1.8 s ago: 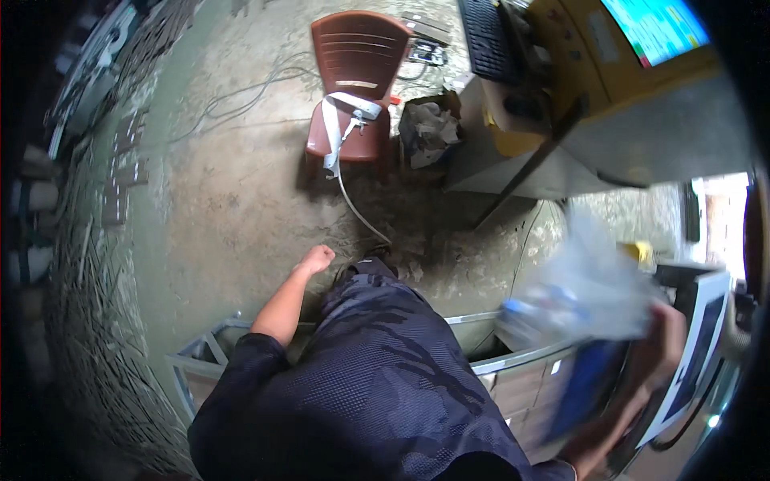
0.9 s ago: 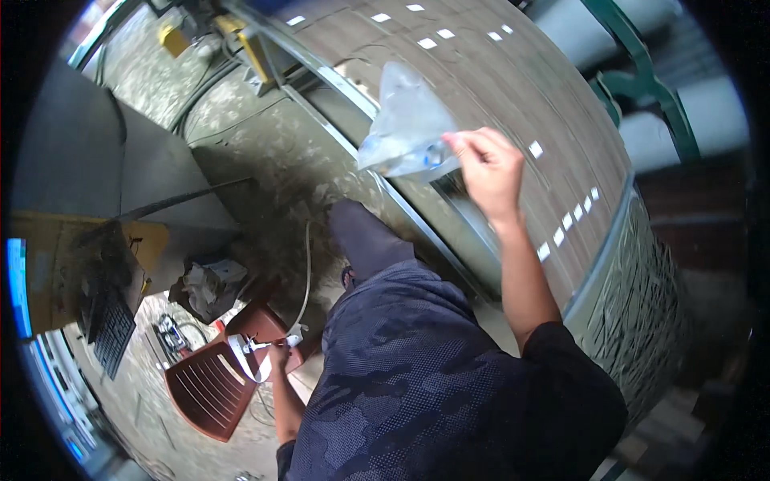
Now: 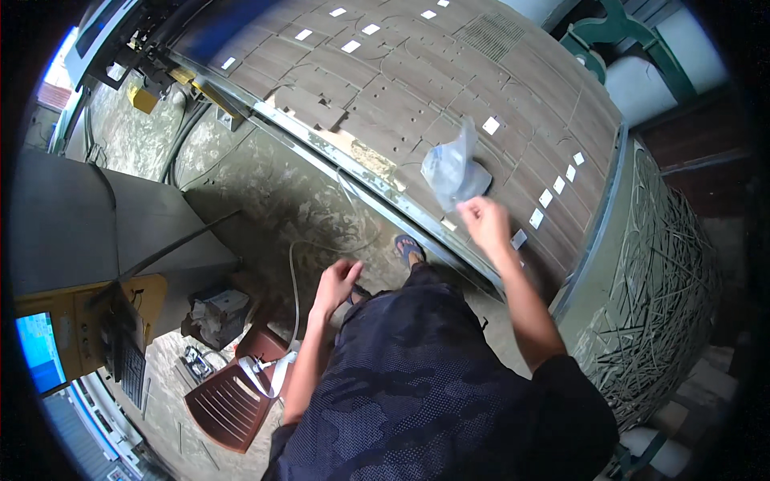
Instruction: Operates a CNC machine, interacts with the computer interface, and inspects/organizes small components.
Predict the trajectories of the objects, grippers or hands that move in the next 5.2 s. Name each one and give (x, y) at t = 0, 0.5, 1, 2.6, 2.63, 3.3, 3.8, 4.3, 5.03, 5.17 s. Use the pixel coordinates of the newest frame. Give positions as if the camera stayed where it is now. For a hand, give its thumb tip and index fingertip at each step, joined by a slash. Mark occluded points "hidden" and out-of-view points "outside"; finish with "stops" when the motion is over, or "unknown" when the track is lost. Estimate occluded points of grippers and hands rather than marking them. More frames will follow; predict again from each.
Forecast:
clear plastic bag of tool bits: (455, 171) (475, 163) (477, 166) (474, 168) (474, 168) (466, 187) (458, 156) (272, 173) hidden hidden
small clear bit case with blue cap: hidden hidden hidden (493, 171) (491, 176) (433, 172) (311, 219) (244, 371) (233, 400) (225, 396)
left hand: (360, 265)/(355, 269) (462, 175)/(446, 184) (455, 178)/(437, 185) (473, 188)/(476, 187) (470, 186)/(475, 185) (426, 179)/(420, 168) (313, 235)/(295, 224) (249, 374)/(246, 372) (235, 400)/(231, 398) (227, 395)/(225, 395)
right hand: (461, 206)/(466, 207) (487, 196)/(496, 208) (477, 180)/(477, 186) (502, 189)/(506, 194) (499, 195)/(505, 198) (455, 235)/(483, 227) (477, 168)/(485, 177) (213, 97)/(238, 117) unknown

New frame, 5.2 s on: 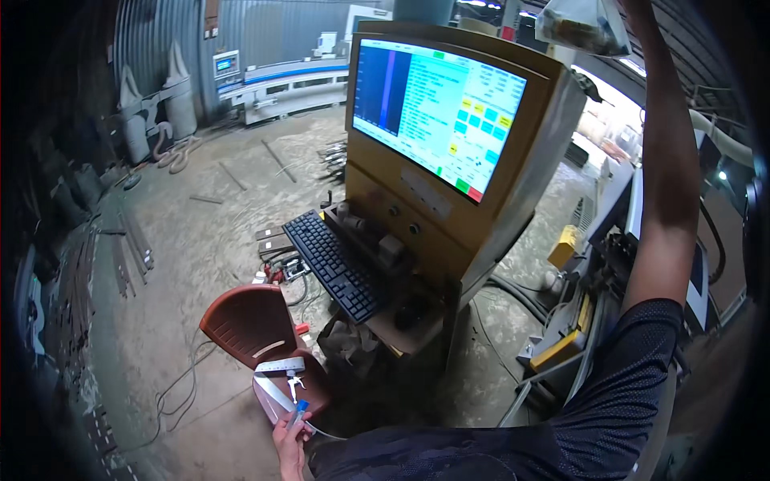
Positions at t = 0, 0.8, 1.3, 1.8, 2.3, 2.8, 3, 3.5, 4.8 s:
small clear bit case with blue cap: (296, 416) (269, 408) (250, 423) hidden hidden hidden (248, 447) hidden hidden
left hand: (300, 423)/(296, 414) (268, 409)/(270, 404) (257, 421)/(258, 424) (256, 467)/(254, 469) (250, 455)/(250, 459) (255, 451)/(255, 455) (259, 449)/(260, 453) (263, 454)/(263, 449) (264, 465)/(263, 463)
right hand: outside (449, 398)/(448, 408) (365, 432)/(369, 426) (345, 444)/(357, 443) (353, 445)/(368, 449) (368, 465)/(378, 480) (373, 473)/outside (377, 471)/(381, 476) (398, 308)/(424, 295)

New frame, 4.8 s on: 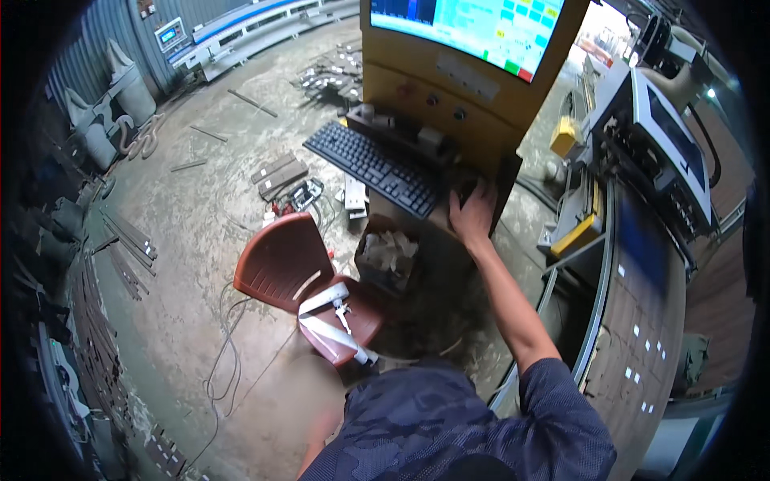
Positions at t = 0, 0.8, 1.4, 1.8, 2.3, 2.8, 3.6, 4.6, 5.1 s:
small clear bit case with blue cap: hidden (321, 402) hidden hidden hidden hidden hidden (322, 406) (377, 357)
left hand: (341, 412)/(337, 410) (330, 395)/(330, 395) (335, 418)/(337, 421) (333, 408)/(334, 411) (334, 415)/(334, 417) (335, 410)/(335, 412) (335, 412)/(335, 414) (330, 406)/(325, 398) (381, 358)/(382, 357)
right hand: (454, 195)/(477, 178) (424, 220)/(439, 198) (455, 190)/(474, 176) (455, 191)/(472, 177) (454, 191)/(469, 177) (455, 189)/(469, 176) (454, 190)/(468, 175) (451, 192)/(467, 178) (456, 389)/(457, 390)

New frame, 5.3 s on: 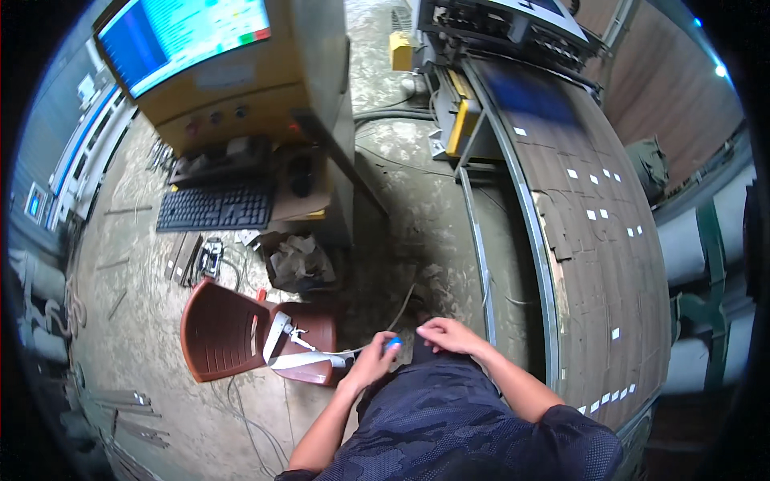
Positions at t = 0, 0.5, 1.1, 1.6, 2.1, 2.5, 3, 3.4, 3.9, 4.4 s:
small clear bit case with blue cap: (391, 345) (468, 290) (454, 204) (443, 152) (429, 128) (453, 119) (447, 95) (443, 79) (438, 62) (453, 14)
left hand: (396, 347)/(392, 336) (479, 297)/(467, 282) (499, 244)/(487, 242) (451, 156)/(438, 160) (436, 127)/(429, 133) (460, 120)/(451, 122) (451, 121)/(451, 128) (435, 107)/(437, 110) (440, 62)/(441, 63) (460, 14)/(455, 15)
right hand: (422, 333)/(423, 336) (476, 286)/(477, 290) (494, 236)/(497, 251) (459, 144)/(458, 157) (448, 142)/(448, 150) (456, 142)/(456, 146) (472, 96)/(470, 103) (482, 47)/(482, 48) (466, 30)/(467, 29) (477, 26)/(478, 29)

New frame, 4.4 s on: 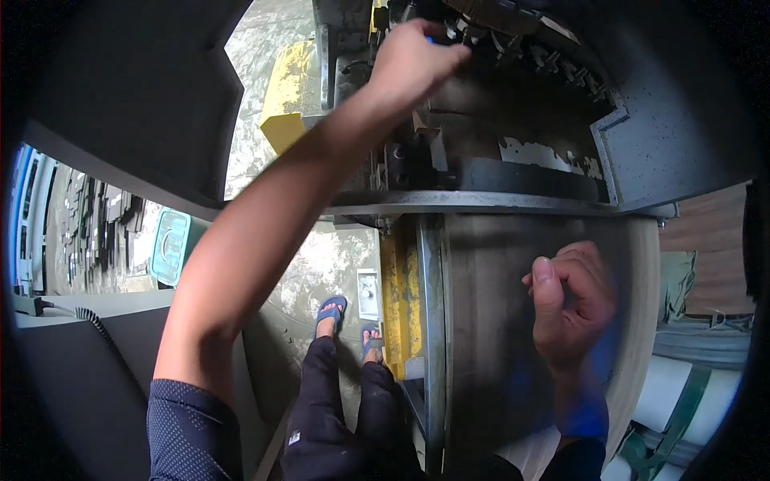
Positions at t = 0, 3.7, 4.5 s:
small clear bit case with blue cap: (430, 41) hidden (456, 287)
metal CNC tool holder: (467, 34) (577, 232) (520, 315)
left hand: (467, 52)/(442, 42) (546, 238)/(566, 199) (503, 324)/(506, 307)
right hand: (544, 264)/(541, 282) (573, 360)/(595, 342) (411, 435)/(419, 420)

